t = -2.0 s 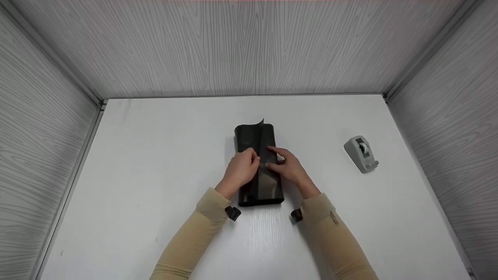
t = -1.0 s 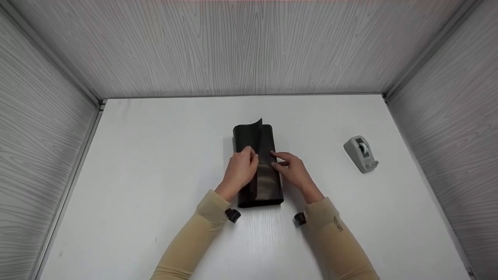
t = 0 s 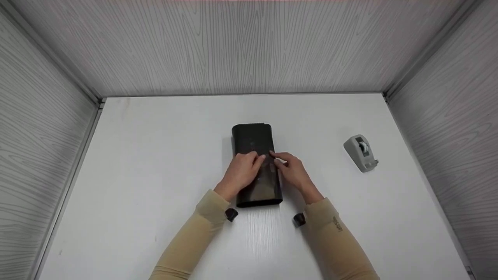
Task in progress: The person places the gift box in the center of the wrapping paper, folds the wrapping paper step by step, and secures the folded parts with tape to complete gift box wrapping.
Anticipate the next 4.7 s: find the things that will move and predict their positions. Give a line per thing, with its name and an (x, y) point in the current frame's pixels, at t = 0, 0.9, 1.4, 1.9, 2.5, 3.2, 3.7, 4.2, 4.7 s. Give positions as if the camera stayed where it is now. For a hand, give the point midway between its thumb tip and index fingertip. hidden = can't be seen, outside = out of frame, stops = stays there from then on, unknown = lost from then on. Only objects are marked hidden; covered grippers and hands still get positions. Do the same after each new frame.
left hand: (258, 158) (247, 156) (241, 155) (248, 161) stops

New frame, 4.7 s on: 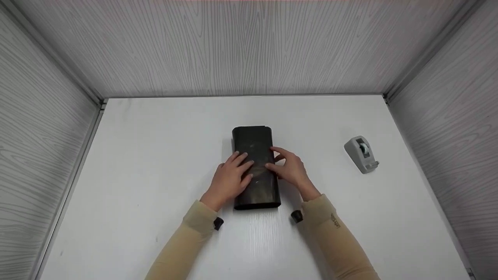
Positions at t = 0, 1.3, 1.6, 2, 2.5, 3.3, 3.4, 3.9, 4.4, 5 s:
piece of clear tape: hidden hidden (371, 155) (371, 159) (369, 159) (369, 161) (370, 161) (371, 161) (374, 165) (377, 168)
right hand: (265, 152) (358, 152) (370, 153) (371, 157) (367, 157) (367, 157) (367, 157) (370, 156) (372, 162) (374, 166)

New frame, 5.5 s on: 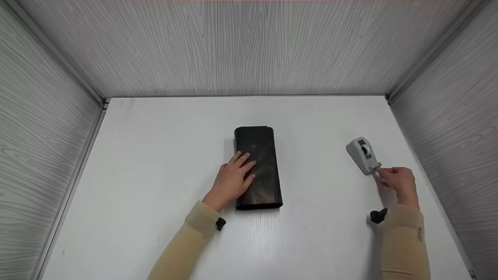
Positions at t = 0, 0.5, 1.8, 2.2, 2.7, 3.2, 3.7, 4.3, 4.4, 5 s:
piece of clear tape: (378, 168) (378, 166) (332, 168) (294, 168) (272, 159) (267, 160) stops
right hand: (374, 168) (377, 167) (328, 165) (291, 166) (272, 158) stops

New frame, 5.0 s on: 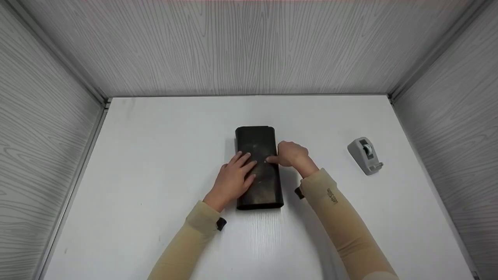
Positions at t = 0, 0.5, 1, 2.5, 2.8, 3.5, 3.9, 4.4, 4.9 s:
gift box in dark wrapping paper: (258, 167) (259, 167) (259, 167) (259, 167) (259, 167) (258, 160) (257, 158) stops
right hand: (270, 157) (271, 155) (272, 158) (276, 171) (273, 172) (270, 166) (269, 163) stops

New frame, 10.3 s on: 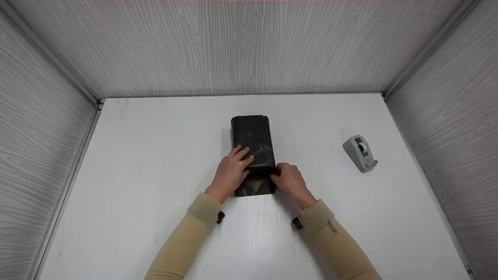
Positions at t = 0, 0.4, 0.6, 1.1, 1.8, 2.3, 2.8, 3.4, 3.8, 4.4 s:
right hand: (272, 172) (271, 173) (271, 169) (272, 168) (273, 175) (275, 179) (275, 183) (272, 169) (274, 173) (276, 177)

